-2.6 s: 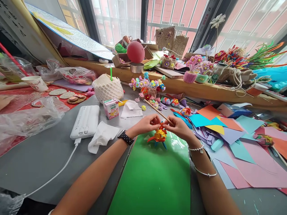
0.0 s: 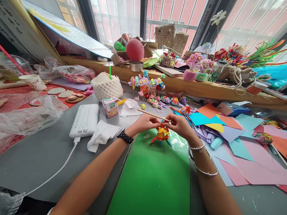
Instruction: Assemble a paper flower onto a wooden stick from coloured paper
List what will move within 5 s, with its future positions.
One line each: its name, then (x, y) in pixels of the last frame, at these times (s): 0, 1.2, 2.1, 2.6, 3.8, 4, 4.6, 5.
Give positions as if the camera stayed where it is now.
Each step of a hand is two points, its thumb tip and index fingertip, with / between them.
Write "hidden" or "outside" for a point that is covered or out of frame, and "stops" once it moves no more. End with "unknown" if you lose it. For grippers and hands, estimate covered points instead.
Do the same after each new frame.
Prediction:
orange, yellow and blue paper flower: (162, 134) (161, 124) (160, 123) (160, 123) (157, 129) stops
wooden stick: (154, 115) (163, 108) (160, 110) (161, 107) (157, 115) (155, 118) (151, 117) (147, 118)
left hand: (162, 126)/(161, 127) (164, 125)/(166, 121) (164, 122)/(165, 121) (163, 120)/(165, 120) (159, 121)/(159, 120) stops
right hand: (163, 125)/(165, 125) (165, 120)/(163, 118) (166, 119)/(164, 122) (165, 119)/(162, 119) (163, 122)/(160, 122) (162, 123)/(160, 123) (162, 124)/(161, 126) (162, 124)/(161, 125)

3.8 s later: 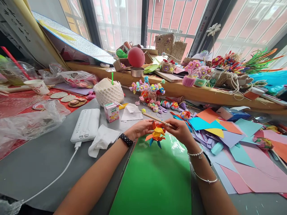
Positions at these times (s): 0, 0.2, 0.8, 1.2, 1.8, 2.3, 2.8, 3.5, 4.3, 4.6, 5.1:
wooden stick: (157, 120) (155, 122) (151, 122) (148, 123) (147, 123) (150, 124) (149, 132) (152, 138) (161, 127) (166, 115) (168, 114)

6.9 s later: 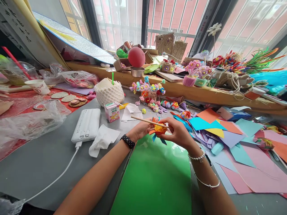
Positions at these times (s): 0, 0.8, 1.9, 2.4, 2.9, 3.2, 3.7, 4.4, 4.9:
orange, yellow and blue paper flower: (158, 129) (167, 116) (157, 116) (159, 117) (160, 119) (161, 120) (162, 120) (169, 116) (163, 121)
wooden stick: (150, 122) (168, 106) (157, 109) (150, 118) (150, 119) (151, 120) (153, 115) (159, 113) (159, 122)
left hand: (158, 122)/(158, 121) (166, 129)/(165, 111) (153, 112)/(158, 113) (155, 113)/(160, 116) (158, 116)/(160, 116) (158, 117)/(159, 119) (158, 118)/(161, 118) (152, 116)/(149, 106) (161, 122)/(163, 122)
right hand: (158, 135)/(158, 124) (166, 117)/(167, 118) (170, 119)/(168, 117) (165, 123)/(165, 121) (164, 124)/(165, 124) (164, 125)/(165, 125) (166, 122)/(166, 123) (170, 119)/(170, 121) (164, 123)/(165, 126)

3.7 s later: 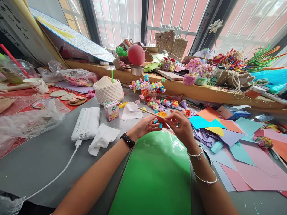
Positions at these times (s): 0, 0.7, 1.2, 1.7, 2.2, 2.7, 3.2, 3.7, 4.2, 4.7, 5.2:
orange, yellow and blue paper flower: (161, 118) (169, 114) (163, 120) (162, 122) (163, 123) (165, 119) (164, 121) (161, 121) (161, 117) stops
wooden stick: (152, 113) (159, 112) (159, 120) (158, 122) (158, 120) (157, 119) (154, 115) (153, 117) (150, 120) (151, 117) (151, 116)
left hand: (157, 116)/(161, 117) (151, 114)/(149, 105) (161, 121)/(163, 121) (159, 122)/(162, 123) (161, 124)/(165, 126) (152, 109)/(154, 105) (158, 120)/(159, 106) (162, 122)/(160, 111) (161, 122)/(158, 105) (160, 120)/(157, 105) (160, 121)/(159, 109)
right hand: (166, 121)/(165, 122) (170, 117)/(170, 119) (164, 122)/(165, 124) (162, 124)/(162, 125) (162, 124)/(165, 132) (165, 122)/(168, 130) (166, 123)/(168, 131) (164, 124)/(167, 130) (163, 124)/(167, 126) stops

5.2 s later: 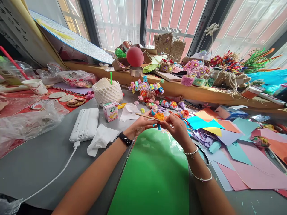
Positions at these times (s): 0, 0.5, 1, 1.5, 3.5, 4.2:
wooden stick: (149, 117) (149, 120) (148, 120) (160, 123) (163, 114) (162, 121)
left hand: (158, 122)/(158, 110) (158, 124)/(156, 109) (158, 125)/(155, 108) (158, 123)/(154, 107) (155, 116)/(155, 112) (157, 119)/(156, 127)
right hand: (162, 122)/(166, 125) (161, 123)/(166, 127) (160, 124)/(166, 127) (162, 124)/(164, 123) (162, 120)/(161, 126) (163, 122)/(161, 118)

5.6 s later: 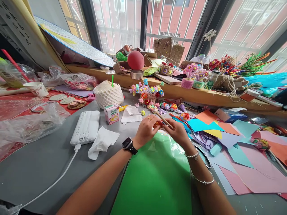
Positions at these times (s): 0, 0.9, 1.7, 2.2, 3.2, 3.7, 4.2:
orange, yellow and blue paper flower: (159, 124) (163, 132) (160, 137) (160, 139) (160, 139) (160, 139) (163, 126)
wooden stick: (164, 120) (167, 114) (163, 121) (163, 119) (156, 120) (155, 123) (168, 113)
left hand: (160, 125)/(162, 124) (162, 126)/(161, 126) (162, 131)/(160, 128) (162, 134)/(161, 130) (160, 133)/(160, 130) (160, 133)/(158, 132) (161, 123)/(159, 120)
right hand: (162, 126)/(160, 122) (164, 125)/(166, 123) (162, 129)/(163, 129) (162, 131)/(163, 131) (162, 131)/(165, 132) (162, 131)/(165, 133) (168, 122)/(169, 123)

